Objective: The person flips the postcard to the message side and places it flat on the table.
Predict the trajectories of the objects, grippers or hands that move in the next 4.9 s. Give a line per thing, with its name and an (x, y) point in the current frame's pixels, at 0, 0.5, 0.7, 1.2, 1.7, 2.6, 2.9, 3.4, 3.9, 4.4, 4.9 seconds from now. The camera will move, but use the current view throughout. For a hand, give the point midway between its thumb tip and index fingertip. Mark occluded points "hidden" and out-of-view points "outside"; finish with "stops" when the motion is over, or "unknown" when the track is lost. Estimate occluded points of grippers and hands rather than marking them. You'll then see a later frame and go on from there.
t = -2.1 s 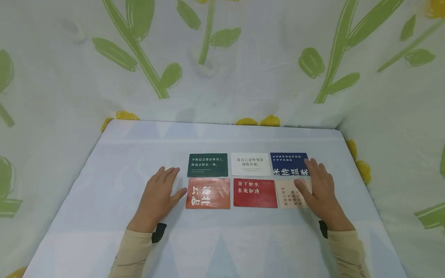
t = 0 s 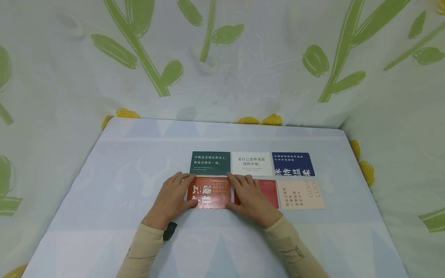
left hand: (194, 190) (194, 187) (193, 186) (186, 186) (188, 191) (189, 191) (190, 192) (189, 190) (185, 187) (184, 186) (188, 187)

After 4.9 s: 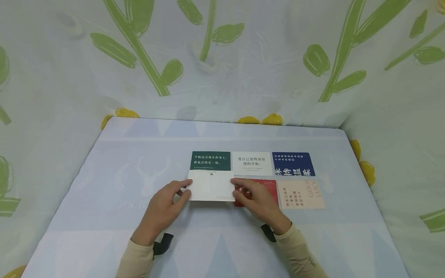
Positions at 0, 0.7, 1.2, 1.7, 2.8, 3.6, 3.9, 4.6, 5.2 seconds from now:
left hand: (188, 188) (189, 192) (189, 196) (189, 194) (194, 190) (217, 185) (227, 186) (240, 190) (241, 191)
right hand: (231, 189) (227, 196) (225, 199) (225, 196) (232, 189) (266, 184) (274, 187) (276, 192) (272, 191)

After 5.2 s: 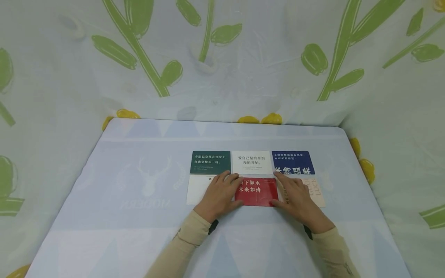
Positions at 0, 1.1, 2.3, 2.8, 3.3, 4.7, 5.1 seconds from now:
red postcard with white back: (256, 192) (256, 190) (258, 190) (258, 190) (259, 187) (259, 183) (260, 184)
left hand: (242, 190) (238, 179) (236, 186) stops
right hand: (272, 189) (270, 189) (277, 185) (278, 191) (279, 191) (280, 185) (282, 183)

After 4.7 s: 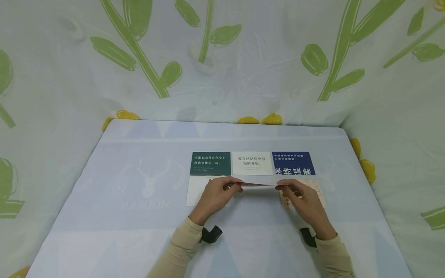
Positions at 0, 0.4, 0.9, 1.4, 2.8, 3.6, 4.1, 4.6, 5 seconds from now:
left hand: (240, 186) (238, 185) (238, 185) (241, 187) (242, 188) (244, 193) stops
right hand: (280, 186) (282, 184) (281, 185) (278, 190) (272, 194) (272, 196) stops

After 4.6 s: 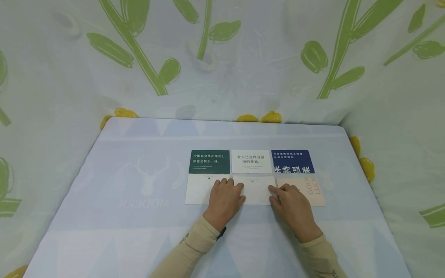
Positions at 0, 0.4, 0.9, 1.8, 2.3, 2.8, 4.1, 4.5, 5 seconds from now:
left hand: (241, 194) (241, 194) (240, 194) (240, 195) (240, 195) (240, 195) (272, 182) (282, 187) (285, 189)
right hand: (270, 195) (270, 196) (270, 196) (270, 197) (270, 197) (270, 196) (314, 192) (324, 196) (326, 195)

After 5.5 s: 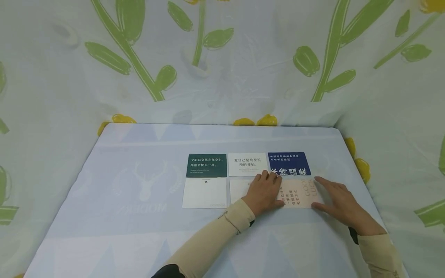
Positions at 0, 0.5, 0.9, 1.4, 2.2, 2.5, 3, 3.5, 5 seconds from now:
pale pink postcard: (298, 193) (298, 193) (298, 193) (300, 193) (303, 195) (303, 195) (304, 194) (303, 191) (303, 182)
left hand: (282, 192) (282, 192) (284, 192) (285, 191) (276, 183) (279, 193) (283, 191) (284, 190) (289, 184)
right hand: (313, 193) (311, 195) (311, 195) (318, 191) (323, 198) (322, 199) (324, 195) (323, 189) (326, 182)

